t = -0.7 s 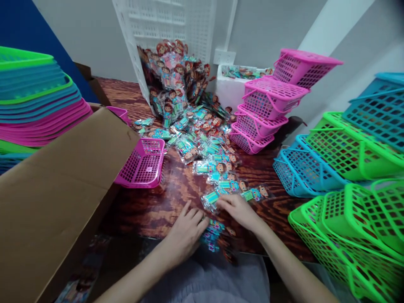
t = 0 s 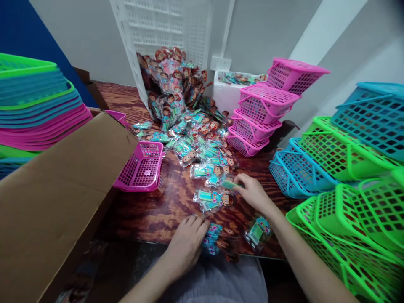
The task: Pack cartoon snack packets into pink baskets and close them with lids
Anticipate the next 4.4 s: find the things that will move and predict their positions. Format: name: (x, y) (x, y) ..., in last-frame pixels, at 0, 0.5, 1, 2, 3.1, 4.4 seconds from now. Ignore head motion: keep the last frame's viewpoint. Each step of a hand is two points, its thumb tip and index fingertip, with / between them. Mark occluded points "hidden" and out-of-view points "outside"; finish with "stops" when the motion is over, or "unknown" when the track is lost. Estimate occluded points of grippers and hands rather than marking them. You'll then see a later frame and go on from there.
teal cartoon snack packet: (212, 203) (216, 208) (245, 220) (235, 210) (250, 205) (218, 193)
stack of cartoon snack packets: (213, 238) (213, 238) (214, 237) (214, 238) (220, 235) (207, 223)
left hand: (198, 242)/(212, 224) (197, 244)/(211, 225) (196, 244)/(210, 225) (195, 246)/(210, 226) (207, 240)/(219, 228) (192, 228)/(206, 215)
right hand: (234, 188)/(234, 189) (220, 207)/(212, 198) (252, 222)/(242, 218) (243, 216)/(232, 197) (249, 200)/(245, 190) (215, 184)/(214, 183)

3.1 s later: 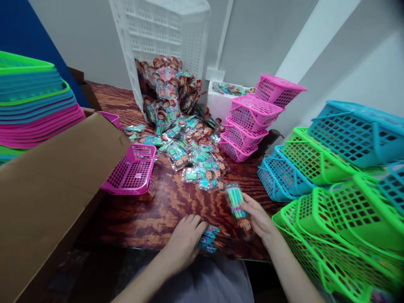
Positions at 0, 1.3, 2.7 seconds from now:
teal cartoon snack packet: (239, 208) (208, 196) hidden
stack of cartoon snack packets: (210, 238) (196, 227) (197, 222)
left hand: (196, 244)/(208, 231) (182, 232)/(196, 219) (189, 226)/(195, 214)
right hand: (237, 203)/(234, 194) (206, 188)/(204, 187) (200, 207)/(195, 212)

